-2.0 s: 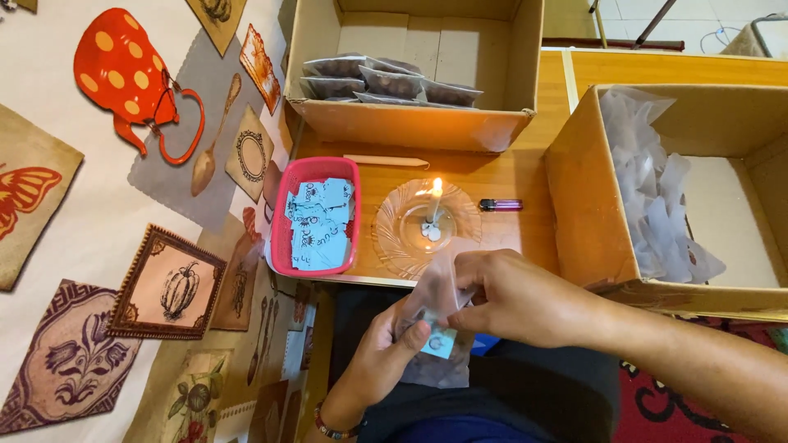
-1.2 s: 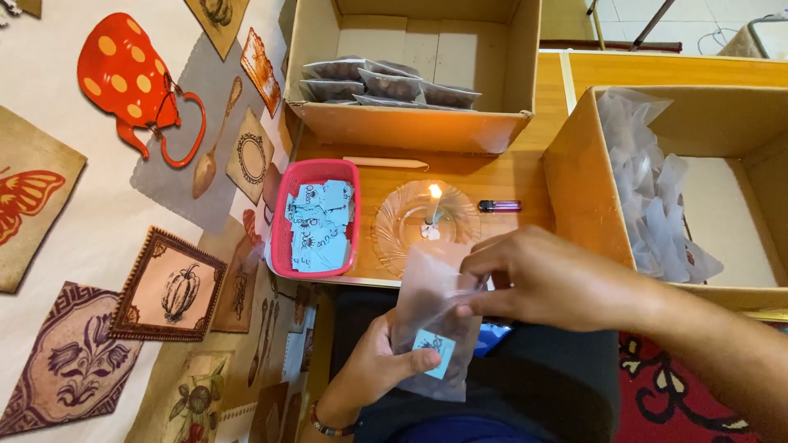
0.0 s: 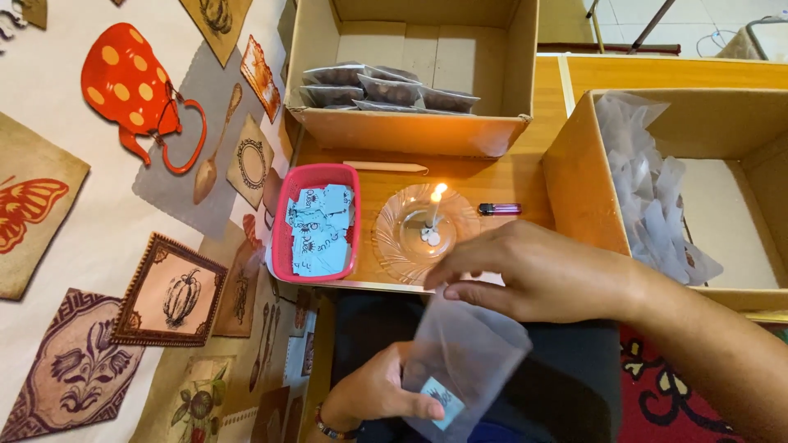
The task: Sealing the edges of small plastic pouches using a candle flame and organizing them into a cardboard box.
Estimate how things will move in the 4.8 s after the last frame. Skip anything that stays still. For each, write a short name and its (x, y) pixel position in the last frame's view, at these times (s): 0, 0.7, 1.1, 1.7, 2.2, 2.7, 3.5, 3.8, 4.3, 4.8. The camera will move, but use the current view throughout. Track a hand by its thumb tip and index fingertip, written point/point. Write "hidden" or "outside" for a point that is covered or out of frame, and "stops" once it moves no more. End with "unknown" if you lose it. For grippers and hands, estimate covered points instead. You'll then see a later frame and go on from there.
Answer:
translucent plastic pouch with dark contents and blue label: (461, 367) (431, 352) (440, 337) (460, 344) (460, 366) (448, 334) (474, 332) (476, 331) (470, 321) (479, 329)
left hand: (447, 414)/(461, 382) (426, 382)/(440, 359) (446, 370)/(452, 342) (467, 384)/(460, 355) (472, 386)/(454, 372) (450, 372)/(452, 357) (434, 315)/(445, 310) (435, 315)/(440, 307) (421, 309)/(427, 306) (423, 320)/(427, 326)
right hand: (448, 299)/(424, 290) (491, 327)/(486, 334) (470, 362)/(432, 320) (462, 347)/(469, 273) (412, 307)/(470, 308) (517, 257)/(509, 251) (507, 320)/(504, 312) (521, 311)/(522, 304) (520, 307)/(522, 298) (533, 314)/(529, 315)

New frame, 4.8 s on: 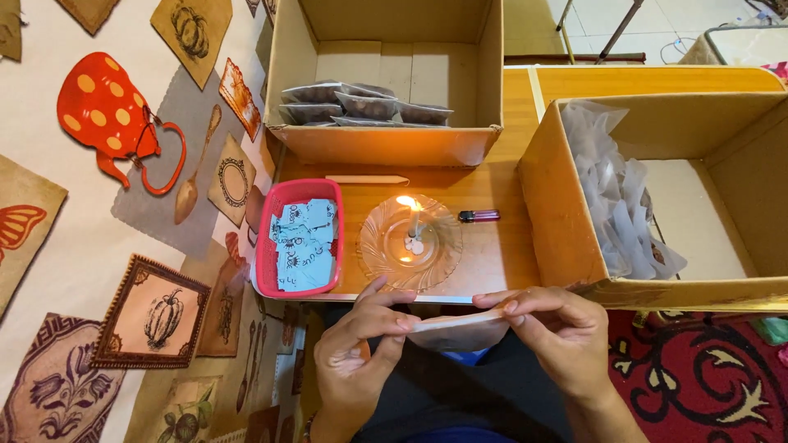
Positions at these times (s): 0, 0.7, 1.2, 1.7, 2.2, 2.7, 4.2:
translucent plastic pouch with dark contents and blue label: (457, 332) (449, 338) (445, 324) (449, 320) (452, 330) (427, 335) (433, 324)
left hand: (403, 326)/(406, 331) (394, 320)/(401, 325) (398, 315)/(396, 302) (403, 316)/(406, 310) (418, 323)/(423, 323) (425, 325)/(421, 297) (393, 310)/(397, 304)
right hand: (509, 315)/(505, 316) (501, 333)/(497, 332) (491, 317)/(483, 299) (495, 315)/(493, 311) (488, 332)/(483, 293) (439, 323)/(436, 314) (491, 306)/(488, 297)

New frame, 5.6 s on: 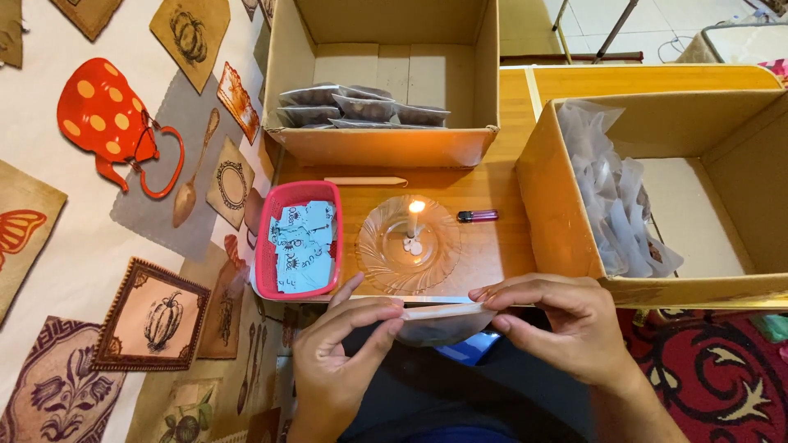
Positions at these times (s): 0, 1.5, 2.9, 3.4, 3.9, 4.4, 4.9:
translucent plastic pouch with dark contents and blue label: (443, 325) (448, 333) (438, 326) (438, 328) (431, 336) (430, 328) (437, 320)
left hand: (400, 321)/(400, 313) (387, 327)/(402, 331) (394, 318)/(398, 307) (396, 318)/(402, 314) (411, 330)/(416, 313) (400, 317)/(404, 312) (395, 314)/(397, 304)
right hand: (491, 322)/(487, 308) (505, 316)/(499, 322) (486, 319)/(480, 302) (472, 339)/(461, 305) (445, 330)/(439, 322) (457, 320)/(455, 312) (488, 302)/(478, 293)

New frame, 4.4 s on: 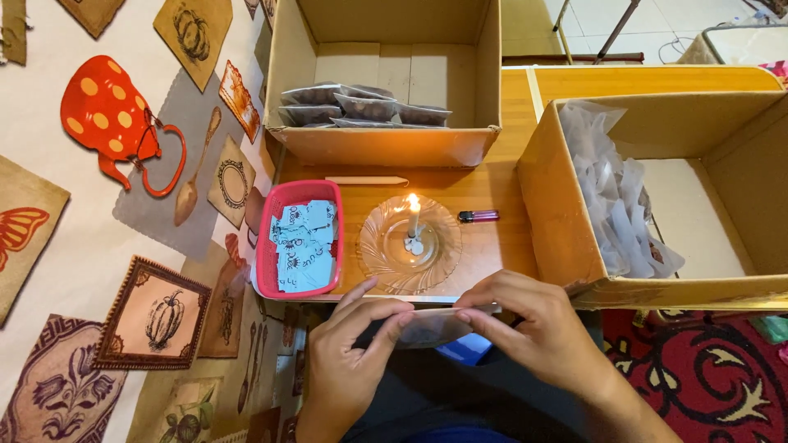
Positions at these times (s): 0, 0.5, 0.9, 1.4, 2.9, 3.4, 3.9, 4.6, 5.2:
translucent plastic pouch with dark contents and blue label: (432, 327) (438, 319) (449, 327) (450, 328) (452, 325) (453, 327) (454, 323) (436, 324) (431, 327)
left hand: (401, 316)/(406, 311) (397, 313)/(399, 302) (396, 322)/(408, 319) (394, 326)/(409, 331) (405, 318)/(408, 321) (398, 327)/(404, 336) (413, 335)/(413, 322) (416, 323)/(421, 321) (429, 323)/(426, 319)
right hand: (459, 319)/(457, 311) (489, 302)/(480, 292) (504, 312)/(496, 309) (504, 312)/(491, 320) (499, 307)/(497, 300) (509, 314)/(502, 318) (509, 305)/(494, 300) (450, 333)/(442, 296) (432, 325)/(432, 318)

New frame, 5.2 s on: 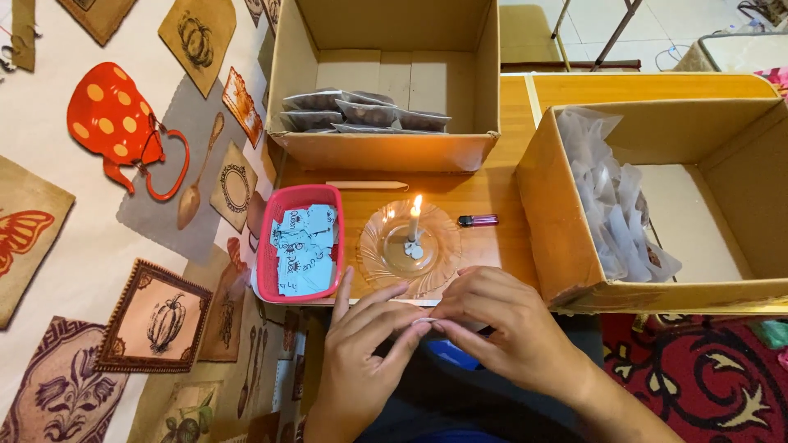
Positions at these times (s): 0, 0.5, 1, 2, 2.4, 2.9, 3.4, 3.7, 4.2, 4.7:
translucent plastic pouch with dark contents and blue label: (431, 329) (425, 321) (428, 322) (428, 333) (431, 335) (430, 326) (439, 324) (443, 327) (449, 324) (441, 323)
left hand: (429, 325)/(426, 321) (399, 316)/(403, 311) (389, 310)/(393, 299) (382, 315)/(391, 306) (408, 325)/(413, 315) (392, 317)/(398, 304) (396, 318)/(402, 300) (398, 320)/(404, 315) (405, 325)/(412, 318) (407, 322)/(405, 293)
right hand: (431, 326)/(431, 320) (448, 315)/(451, 308) (467, 327)/(458, 297) (484, 313)/(476, 310) (438, 346)/(434, 315) (474, 308)/(469, 304) (489, 306)/(482, 302) (495, 309)/(487, 309) (495, 308)/(486, 308) (478, 318)/(474, 292)

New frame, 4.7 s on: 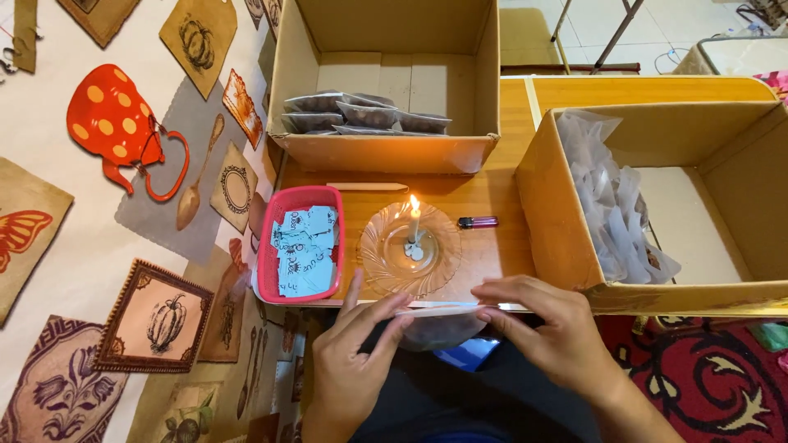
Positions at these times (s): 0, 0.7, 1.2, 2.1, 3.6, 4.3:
translucent plastic pouch with dark contents and blue label: (442, 325) (435, 330) (431, 334) (424, 326) (450, 331) (437, 326)
left hand: (409, 324)/(406, 294) (396, 322)/(397, 314) (413, 325)/(415, 327) (405, 315)/(404, 312) (396, 330)/(413, 336) (398, 323)/(405, 306)
right hand: (479, 320)/(475, 294) (472, 320)/(486, 319) (429, 336)/(433, 313) (443, 318)/(447, 313) (499, 329)/(490, 326) (474, 318)/(471, 300)

